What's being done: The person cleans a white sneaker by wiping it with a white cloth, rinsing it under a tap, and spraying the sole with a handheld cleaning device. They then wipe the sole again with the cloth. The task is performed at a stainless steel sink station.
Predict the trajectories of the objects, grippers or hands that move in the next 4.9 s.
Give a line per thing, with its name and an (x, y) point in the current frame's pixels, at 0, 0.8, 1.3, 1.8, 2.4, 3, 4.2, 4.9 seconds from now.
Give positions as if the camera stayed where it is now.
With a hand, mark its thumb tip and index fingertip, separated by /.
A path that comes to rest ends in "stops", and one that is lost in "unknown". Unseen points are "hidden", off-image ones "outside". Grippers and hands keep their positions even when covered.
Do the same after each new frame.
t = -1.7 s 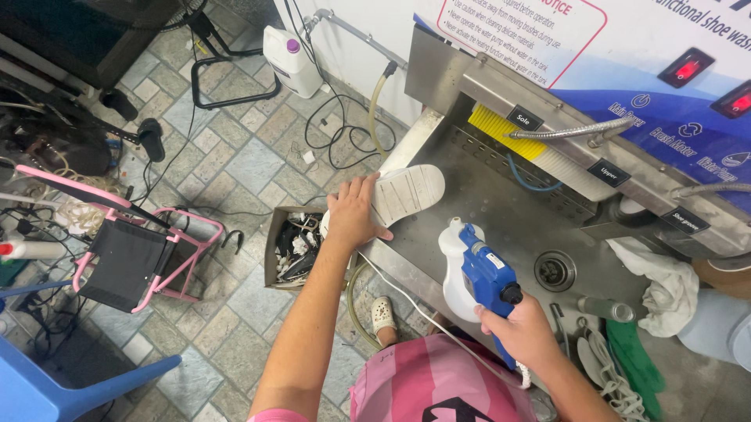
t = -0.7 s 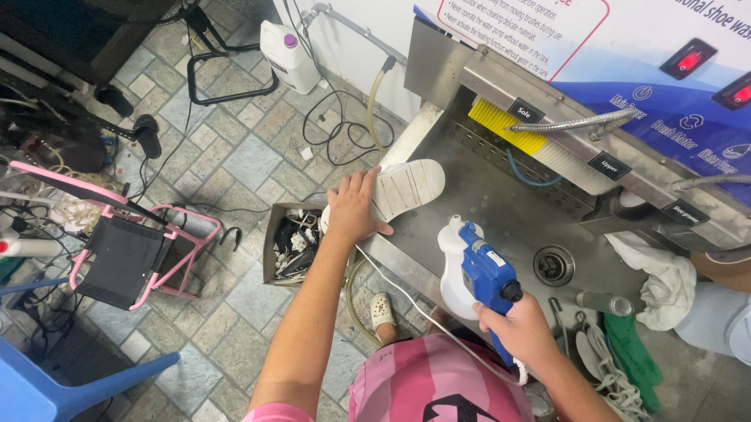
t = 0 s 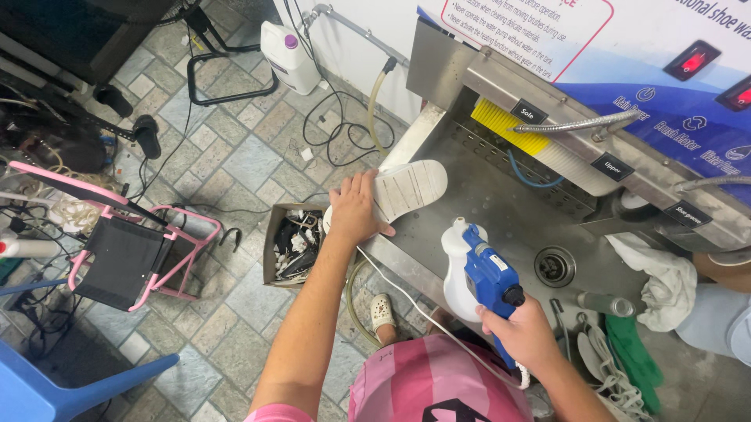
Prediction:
blue and white spray gun: (483, 277) (473, 272) (472, 264) (467, 265) (461, 259) (458, 254) (465, 269) (468, 281)
right hand: (481, 310)/(481, 304) (471, 306)/(474, 302) (469, 299)/(473, 299) (467, 298)/(471, 293) (458, 290)/(465, 283) (456, 287)/(462, 279) (464, 302)/(469, 295) (469, 315)/(472, 306)

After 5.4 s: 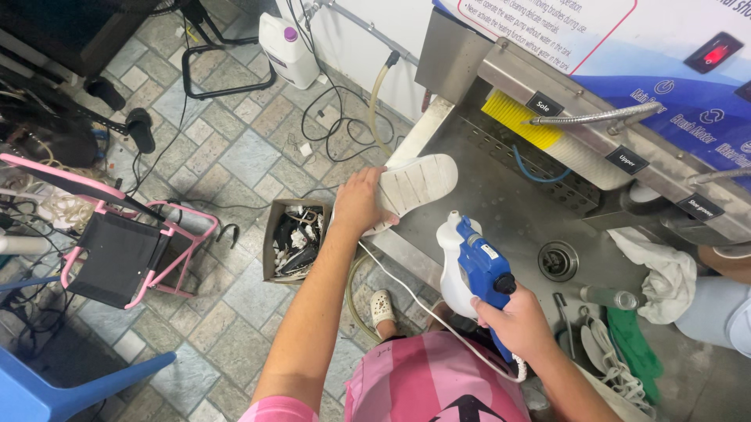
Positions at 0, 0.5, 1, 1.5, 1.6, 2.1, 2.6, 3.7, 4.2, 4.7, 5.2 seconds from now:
blue and white spray gun: (475, 267) (474, 265) (473, 260) (473, 262) (474, 261) (474, 252) (477, 250) (469, 262) (470, 262) (466, 280) (464, 267)
left hand: (393, 225)/(383, 169) (393, 224)/(383, 168) (393, 225)/(383, 169) (394, 225)/(383, 169) (394, 225)/(383, 169) (394, 225)/(383, 169) (393, 223)/(384, 168) (390, 222)/(380, 175) (391, 218)/(374, 176) (386, 208)/(375, 177) (388, 209)/(374, 177)
right hand: (475, 300)/(479, 294) (474, 297)/(478, 294) (473, 293)/(476, 286) (473, 295)/(477, 290) (473, 294)/(477, 287) (472, 288)/(475, 283) (474, 287)/(476, 286) (471, 299)/(476, 296) (472, 300)/(475, 298) (469, 317)/(472, 311) (464, 304)/(465, 299)

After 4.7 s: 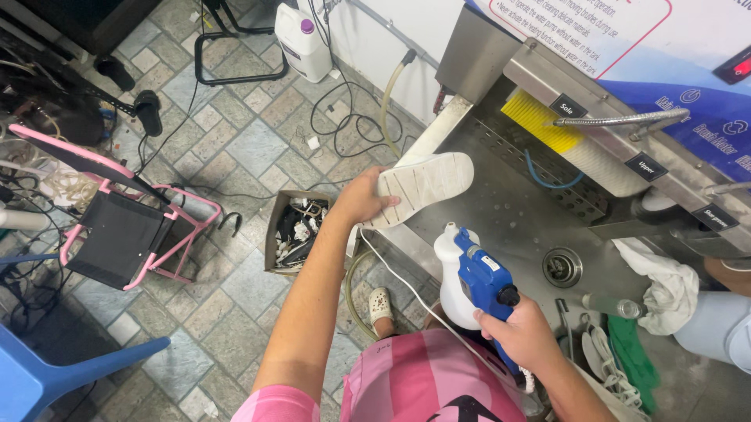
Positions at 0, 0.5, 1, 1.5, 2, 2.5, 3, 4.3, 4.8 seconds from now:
blue and white spray gun: (476, 278) (475, 265) (475, 269) (470, 275) (458, 268) (469, 280) (455, 266) (451, 282) (472, 297)
left hand: (397, 202)/(388, 172) (399, 204)/(387, 171) (396, 203)/(384, 172) (384, 201)/(378, 176) (385, 203)/(379, 173) (383, 205)/(377, 174) (377, 206)/(376, 175) (376, 204)/(372, 175) (393, 207)/(408, 160)
right hand: (477, 315)/(480, 310) (474, 302)/(475, 297) (474, 305)/(476, 302) (470, 311)/(473, 307) (458, 303)/(462, 302) (469, 314)/(471, 311) (456, 303)/(459, 303) (453, 317)/(455, 314) (473, 334)/(475, 333)

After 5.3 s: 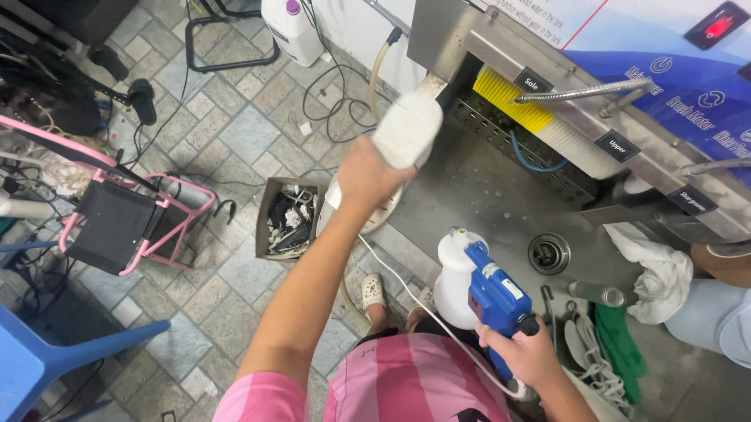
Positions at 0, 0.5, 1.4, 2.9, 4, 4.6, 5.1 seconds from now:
white sneaker: (385, 158) (339, 185) (339, 180) (335, 182) stops
blue and white spray gun: (485, 291) (500, 268) (474, 248) (454, 240) (446, 242) (439, 248) (441, 253)
left hand: (411, 171)/(367, 146) (341, 172)/(278, 185) (346, 213)/(340, 149) (344, 218)/(337, 151) stops
right hand: (484, 329)/(481, 321) (504, 309)/(502, 304) (474, 285)/(475, 279) (458, 278)/(459, 275) (448, 283)/(449, 279) (443, 287)/(443, 285) (444, 291)/(446, 291)

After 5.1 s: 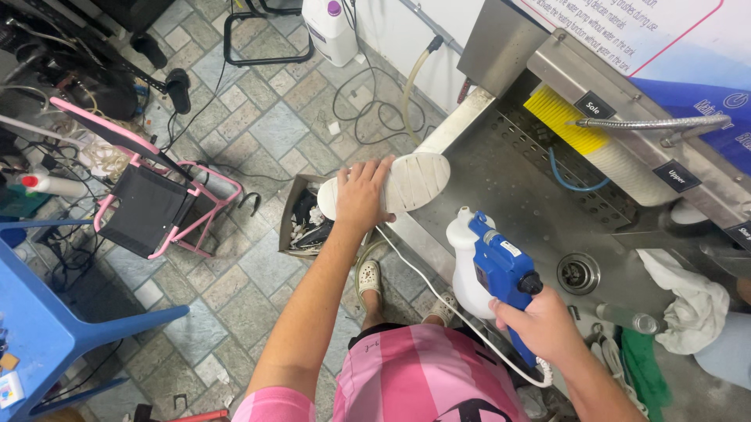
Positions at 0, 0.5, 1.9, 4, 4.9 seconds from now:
white sneaker: (384, 189) (384, 188) (302, 193) (416, 183) (417, 198)
blue and white spray gun: (493, 266) (486, 248) (439, 99) hidden hidden
left hand: (390, 223)/(390, 156) (391, 227)/(391, 156) (281, 201)/(306, 193) (405, 217)/(402, 159) (405, 238)/(392, 181)
right hand: (495, 304)/(496, 304) (486, 288)/(487, 289) (426, 154)/(428, 132) unknown

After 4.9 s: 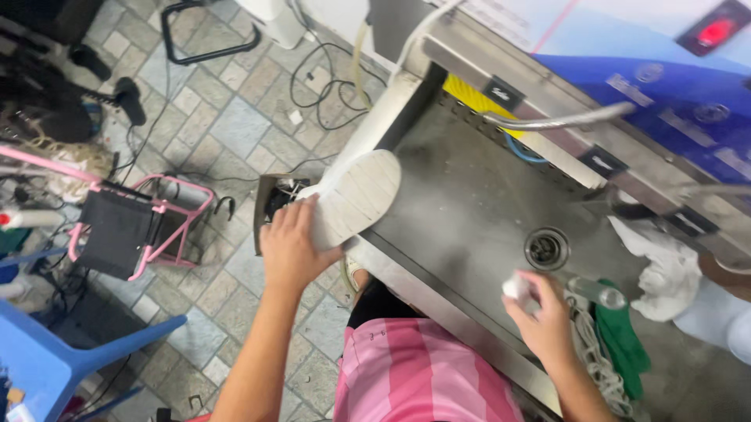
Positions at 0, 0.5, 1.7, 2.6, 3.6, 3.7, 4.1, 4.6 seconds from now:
white sneaker: (344, 207) (335, 197) stops
small white wiping cloth: (516, 288) (365, 144) (347, 139) (336, 141) (348, 142) (334, 176) (333, 182) (359, 174)
right hand: (508, 302)/(522, 279) (358, 168)/(356, 151) (344, 160)/(337, 151) (344, 158)/(331, 157) (356, 158)/(345, 157) (348, 170)/(339, 169) (345, 175)/(339, 175) (368, 176)/(365, 172)

